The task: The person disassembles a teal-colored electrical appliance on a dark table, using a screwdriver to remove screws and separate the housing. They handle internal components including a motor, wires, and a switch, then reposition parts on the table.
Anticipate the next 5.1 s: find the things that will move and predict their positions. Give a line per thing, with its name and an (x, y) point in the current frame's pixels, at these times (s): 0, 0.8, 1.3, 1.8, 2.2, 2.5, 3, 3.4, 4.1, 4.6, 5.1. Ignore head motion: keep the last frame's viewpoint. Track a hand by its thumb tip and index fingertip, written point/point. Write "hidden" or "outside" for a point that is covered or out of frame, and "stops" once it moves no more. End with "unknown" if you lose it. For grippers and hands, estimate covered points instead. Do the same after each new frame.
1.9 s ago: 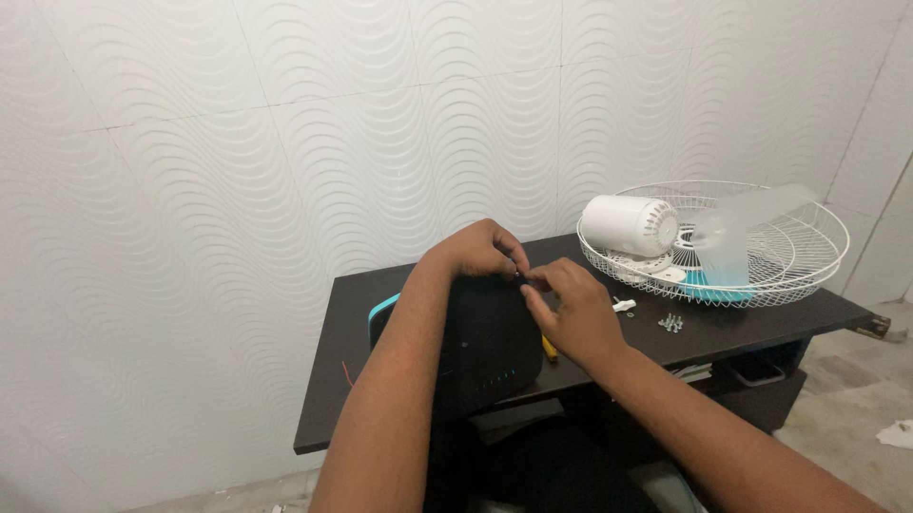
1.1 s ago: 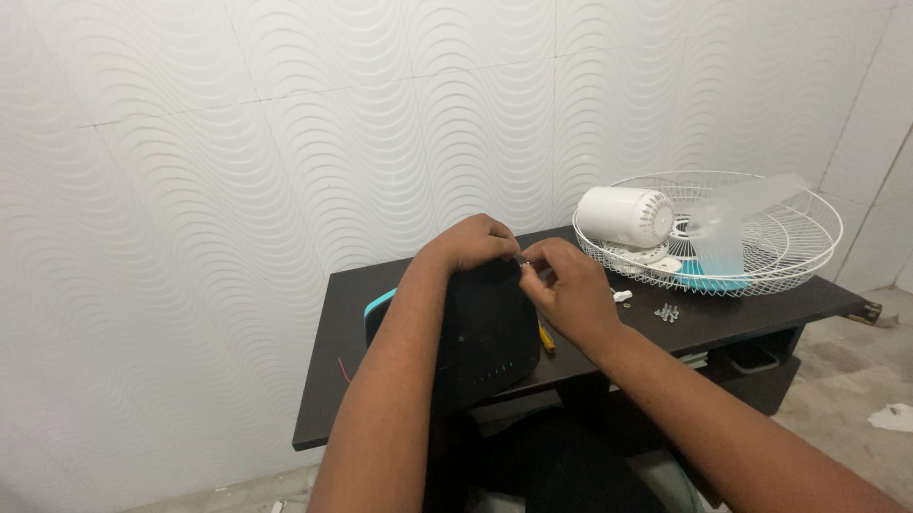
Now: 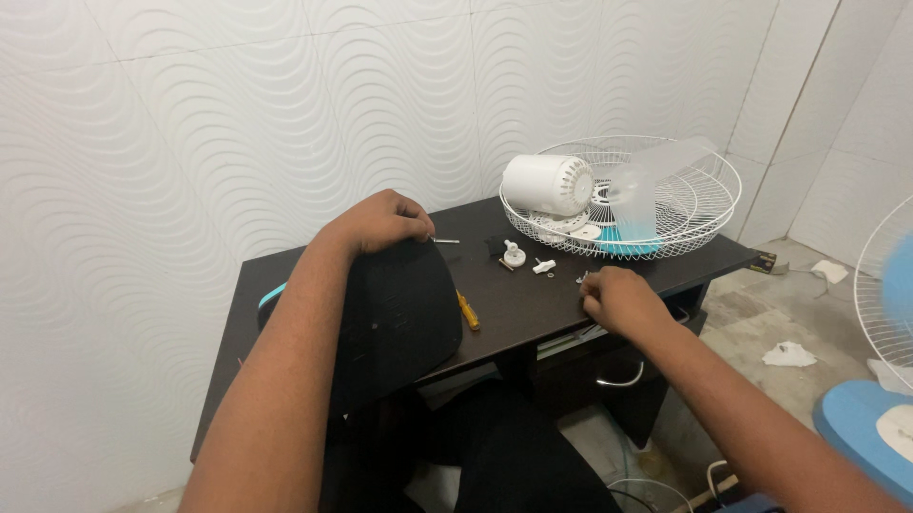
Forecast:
black plastic cover plate: (379, 322) (376, 319) (376, 321) (377, 319) (378, 318) (378, 319) (378, 321) (371, 321) (339, 304) (343, 296) (342, 296)
teal fan base housing: (271, 296) (267, 297) (266, 296) (266, 296) (269, 294) (269, 295) (271, 296) (266, 294) (276, 254) (259, 252) (213, 261)
left hand: (423, 235)/(427, 236) (423, 233)/(426, 236) (425, 231)/(426, 233) (424, 230)/(425, 233) (425, 231)/(427, 232) (425, 231)/(427, 234) (426, 232)/(428, 236) (418, 227)/(418, 229) (234, 335)/(216, 333) (276, 338)/(243, 323) (280, 327)/(242, 329)
right hand: (589, 302)/(588, 295) (579, 296)/(582, 289) (589, 298)/(592, 293) (599, 298)/(606, 293) (610, 305)/(614, 301) (590, 326)/(591, 308) (589, 310)/(590, 294) (518, 309)/(515, 293) (378, 303)/(412, 258) (389, 295)/(421, 265) (394, 294)/(427, 272)

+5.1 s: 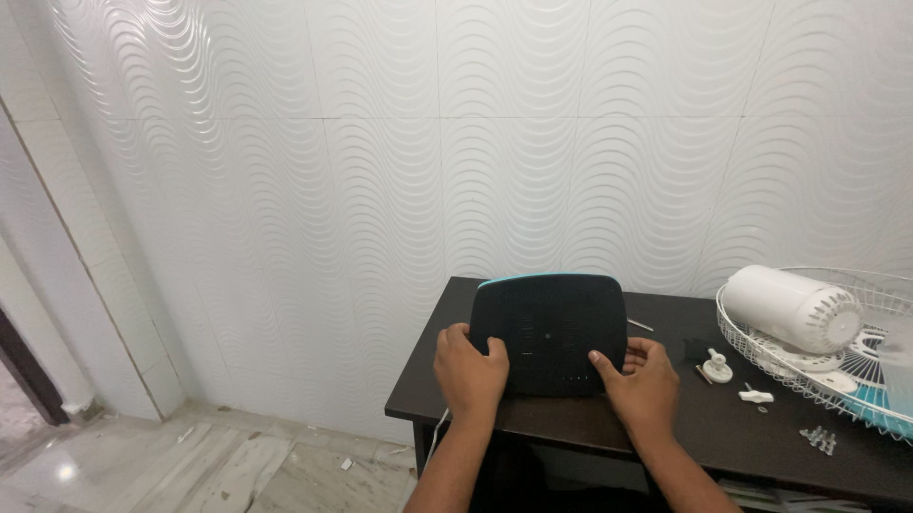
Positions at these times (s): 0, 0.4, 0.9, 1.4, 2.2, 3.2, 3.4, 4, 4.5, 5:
black plastic cover plate: (548, 336) (553, 344) (557, 345) (600, 346) (531, 362) (560, 355) (593, 351) (625, 339) (674, 352) outside
teal fan base housing: (521, 278) (541, 299) (541, 299) (541, 299) (541, 299) (541, 299) (555, 289) (519, 326) (528, 348) (546, 335)
left hand: (493, 340)/(464, 330) (497, 344)/(468, 333) (507, 382)/(460, 339) (819, 454)/(759, 206) outside (482, 321)/(475, 309) (496, 360)/(498, 363) (496, 372)/(478, 393) (489, 371)/(446, 359) (496, 349)/(462, 337)
right hand: (593, 355)/(631, 348) (592, 359)/(632, 349) (607, 351)/(642, 349) (612, 350)/(640, 345) (612, 357)/(633, 349) (632, 368)/(640, 365) (679, 365)/(679, 364) (706, 364)/(700, 370) (775, 406)/(756, 404) outside

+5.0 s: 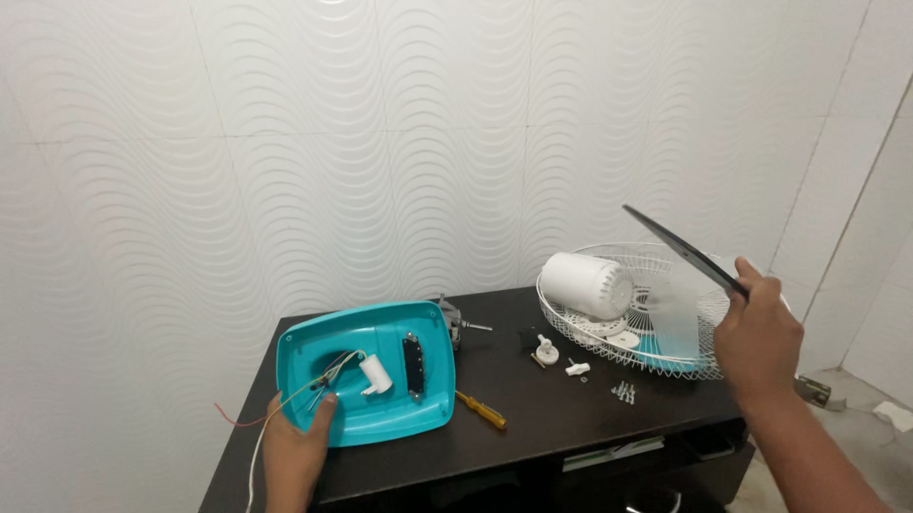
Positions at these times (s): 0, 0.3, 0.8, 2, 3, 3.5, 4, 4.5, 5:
black plastic cover plate: (688, 252) (665, 269) (682, 280) (659, 301) stops
teal fan base housing: (367, 373) (362, 370) (363, 369) (375, 362) (386, 363) (388, 362) stops
yellow screwdriver: (481, 409) (481, 409) (481, 409) (463, 397) (476, 381) (484, 390) (416, 437) (414, 420) (414, 425)
left hand: (331, 396)/(291, 394) (323, 399)/(298, 392) (326, 403)/(296, 388) (342, 412)/(298, 388) (404, 404)/(370, 368) (393, 388)/(392, 371) (390, 387)/(397, 368) (396, 393)/(401, 372) (398, 389)/(399, 371)
right hand: (736, 288)/(749, 272) (699, 293)/(702, 276) (681, 331)/(689, 314) (462, 411)/(464, 388) (481, 387)/(491, 377) (482, 394)/(493, 374) (409, 454)/(411, 412) (414, 431)/(414, 400) (419, 439)/(416, 401)

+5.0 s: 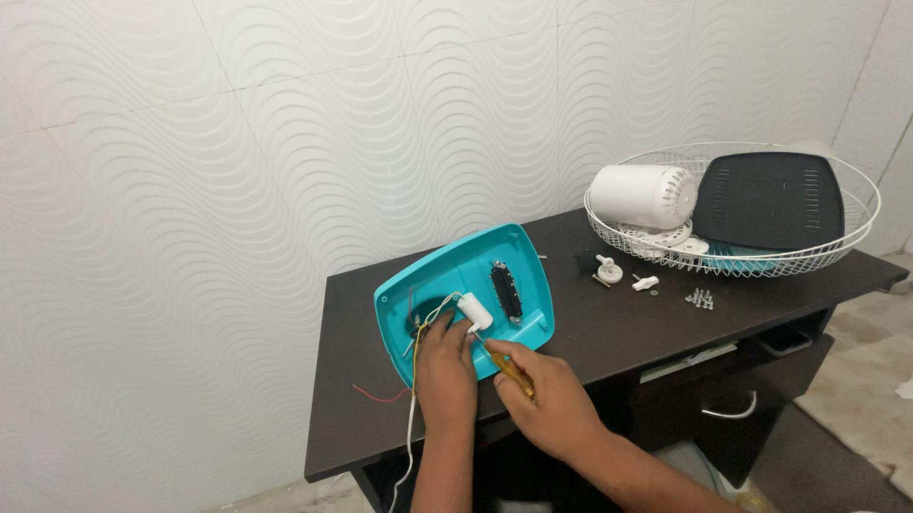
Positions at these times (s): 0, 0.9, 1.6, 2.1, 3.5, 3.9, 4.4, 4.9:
yellow screwdriver: (508, 370) (502, 373) (501, 373) (499, 371) (486, 354) stops
right hand: (503, 383)/(490, 346) (492, 381)/(483, 352) (490, 380)/(481, 350) (490, 380)/(481, 350) (486, 369)/(495, 362) (483, 373)/(496, 368) (487, 373)/(489, 359) (490, 376)/(494, 365)

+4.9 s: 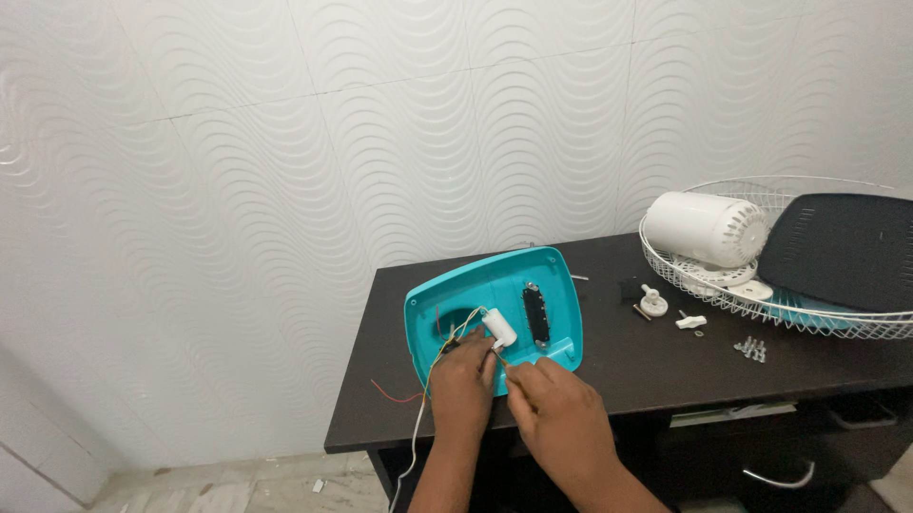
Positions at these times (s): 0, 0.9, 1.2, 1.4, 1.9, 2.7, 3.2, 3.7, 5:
yellow screwdriver: (506, 368) (516, 393) (523, 385) (507, 371) (519, 384) (518, 382) (518, 386) (597, 329) (578, 366)
right hand: (507, 383)/(513, 373) (502, 391)/(507, 374) (508, 382)/(516, 366) (505, 386)/(506, 366) (507, 383)/(513, 359) (507, 382)/(512, 366) (506, 385)/(513, 367) (573, 363)/(582, 333) (554, 382)/(570, 343)

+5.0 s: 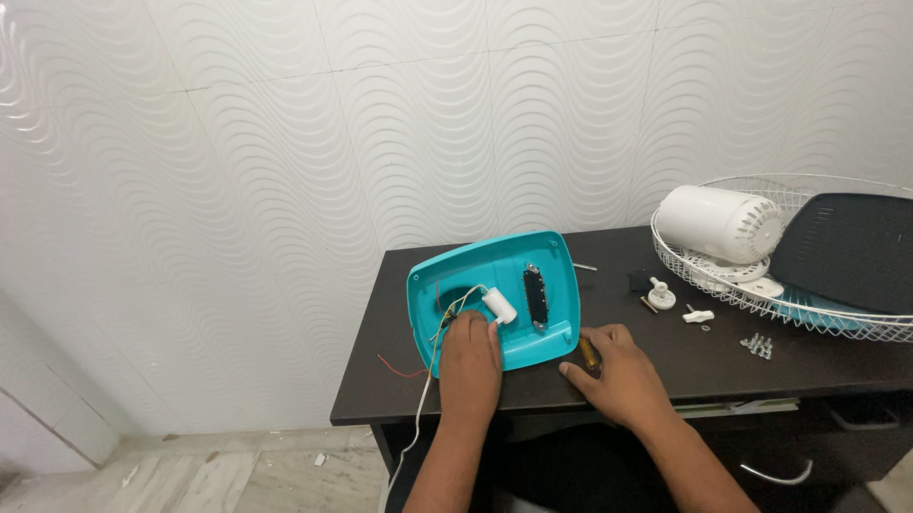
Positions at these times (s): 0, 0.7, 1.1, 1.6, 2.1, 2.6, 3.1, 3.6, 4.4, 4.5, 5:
teal fan base housing: (494, 302) (498, 301) (498, 301) (498, 301) (498, 301) (502, 310) (493, 321) (501, 329) (498, 332) stops
yellow screwdriver: (588, 353) (594, 343) (594, 343) (594, 343) (594, 343) (594, 343) (609, 352) (592, 312) (592, 325) stops
small metal screw: hidden (608, 368) (672, 372) (779, 343) (775, 351) hidden hidden hidden hidden hidden hidden
left hand: (496, 324)/(487, 324) (605, 361)/(604, 375) (642, 364)/(639, 377) (508, 318)/(503, 315) (481, 277)/(474, 271) (566, 262)/(550, 227) (545, 289)/(528, 268) (553, 286)/(546, 291) (567, 287)/(544, 271) (572, 296)/(543, 263) (593, 261)/(552, 261)
right hand: (564, 369)/(581, 332) (613, 380)/(616, 361) (682, 376)/(681, 373) (782, 348)/(786, 344) (787, 353)/(797, 341) (593, 370)/(597, 342) (613, 355)/(613, 346) (598, 322)/(590, 322) (580, 329)/(585, 305) stops

